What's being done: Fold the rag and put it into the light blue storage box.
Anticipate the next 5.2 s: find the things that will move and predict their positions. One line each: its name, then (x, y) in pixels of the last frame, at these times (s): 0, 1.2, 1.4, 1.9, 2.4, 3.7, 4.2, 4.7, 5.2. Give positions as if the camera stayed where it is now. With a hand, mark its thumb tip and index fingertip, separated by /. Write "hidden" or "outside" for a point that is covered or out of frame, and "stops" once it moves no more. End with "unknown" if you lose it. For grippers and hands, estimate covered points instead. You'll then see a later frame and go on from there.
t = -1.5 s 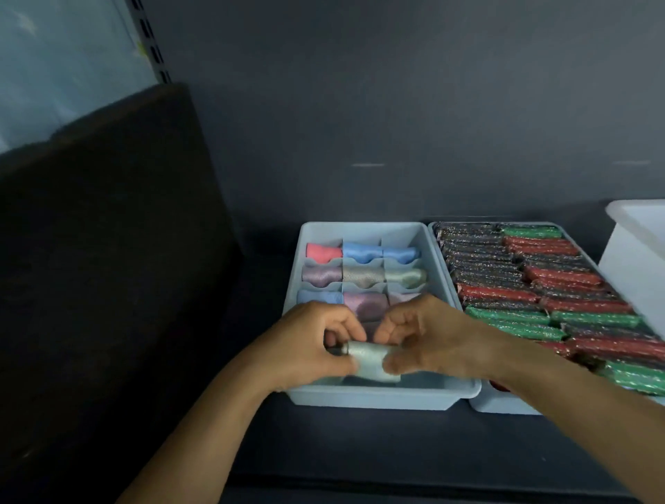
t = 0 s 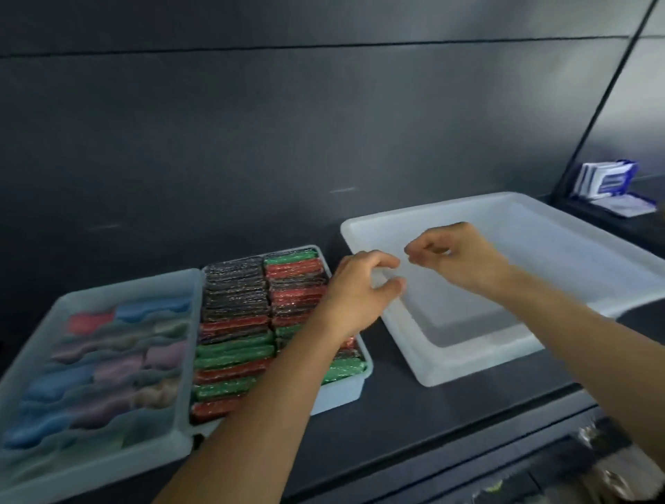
light blue rag: hidden (368, 227) (302, 216) (203, 219) (174, 240) (167, 211) (108, 268) (113, 343) (130, 407)
left hand: (403, 279)/(401, 263) (337, 180)/(351, 177) (282, 140)/(294, 132) (189, 236)/(210, 240) (162, 185)/(174, 176) (179, 244)/(185, 239) (119, 275)/(130, 251) (122, 348)/(131, 321) (145, 423)/(147, 393)
right hand: (411, 255)/(407, 257) (357, 178)/(373, 182) (288, 165)/(281, 151) (224, 108)/(239, 100) (223, 177)/(205, 289) (201, 261)/(190, 236) (158, 270)/(132, 250) (161, 315)/(128, 338) (146, 401)/(151, 401)

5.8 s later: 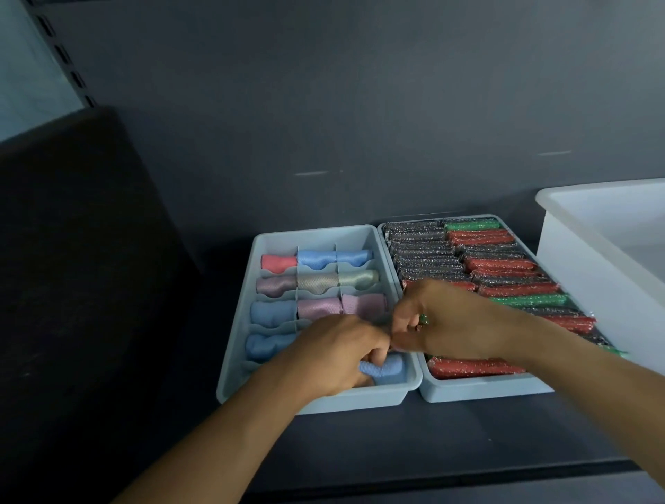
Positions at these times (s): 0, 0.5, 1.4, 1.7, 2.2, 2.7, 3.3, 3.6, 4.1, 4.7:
left hand: (368, 372)/(378, 365) (376, 356)/(399, 356) (283, 309)/(284, 305) (318, 325)/(317, 319) (334, 340)/(329, 338) (331, 344)/(325, 341) (287, 259)/(288, 255) (284, 257)/(285, 255) (278, 295)/(279, 285) (268, 344)/(268, 331)
right hand: (388, 341)/(388, 349) (389, 318)/(388, 329) (358, 303)/(366, 307) (351, 320)/(350, 317) (365, 340)/(378, 336) (365, 339)/(368, 329) (317, 259)/(324, 254) (307, 256)/(303, 251) (306, 290)/(309, 286) (302, 328)/(295, 316)

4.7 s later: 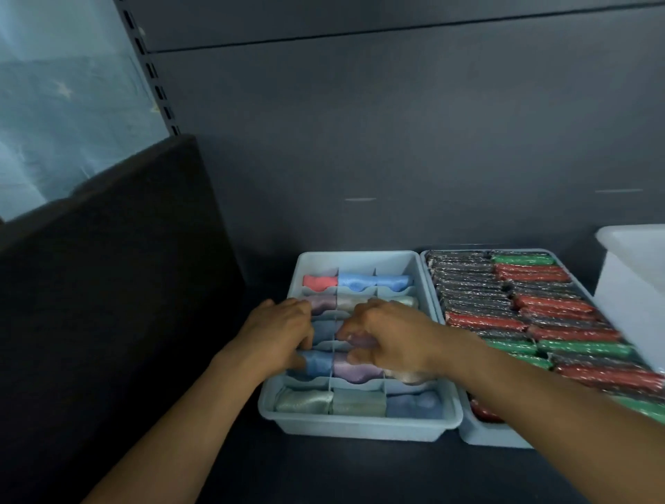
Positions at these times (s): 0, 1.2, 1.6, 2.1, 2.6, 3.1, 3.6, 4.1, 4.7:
left hand: (309, 362)/(309, 348) (500, 277)/(473, 247) (526, 310)/(502, 273) (574, 361)/(539, 304) (557, 378)/(539, 326) (583, 395)/(567, 344) (588, 399)/(542, 333) (552, 384)/(525, 328) (649, 468)/(604, 375)
right hand: (344, 350)/(337, 337) (509, 281)/(506, 249) (529, 309)/(529, 272) (580, 343)/(545, 301) (615, 400)/(589, 408) (624, 387)/(616, 390) (603, 439)/(580, 354) (650, 384)/(618, 358) (636, 387)/(623, 360)

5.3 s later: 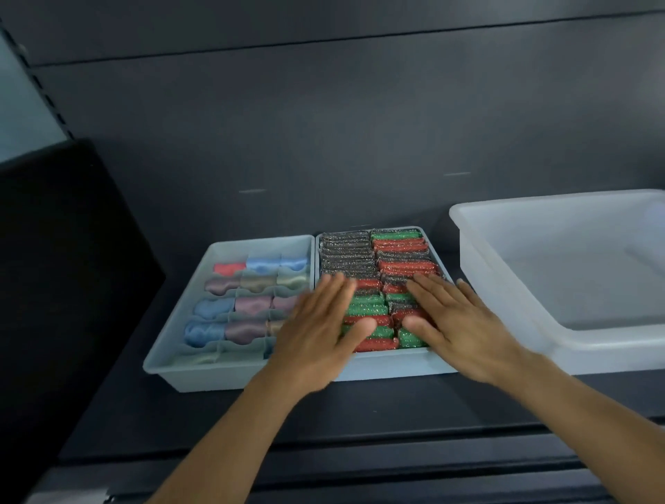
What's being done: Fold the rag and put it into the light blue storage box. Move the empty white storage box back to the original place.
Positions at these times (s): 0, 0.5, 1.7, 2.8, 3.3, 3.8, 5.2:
white plastic storage box: (577, 279) (577, 279) outside outside outside hidden hidden
left hand: (370, 320)/(349, 276) (328, 341)/(305, 351) (468, 356)/(431, 309) (647, 470)/(649, 399) outside outside unknown
right hand: (409, 313)/(405, 279) (398, 365)/(394, 339) outside/(661, 379) outside unknown

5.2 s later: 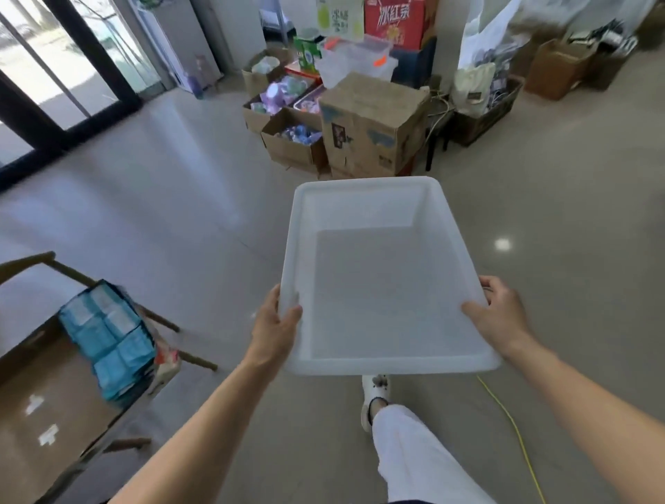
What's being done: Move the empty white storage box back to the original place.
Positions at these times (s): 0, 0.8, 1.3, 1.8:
white plastic storage box: (382, 277) (333, 71) (344, 47) (353, 63)
left hand: (298, 304)/(297, 288) (285, 80)/(283, 76) (305, 56)/(307, 53) (316, 72)/(317, 69)
right hand: (465, 306)/(467, 282) (373, 86)/(379, 77) (374, 61)/(381, 56) (375, 78)/(382, 77)

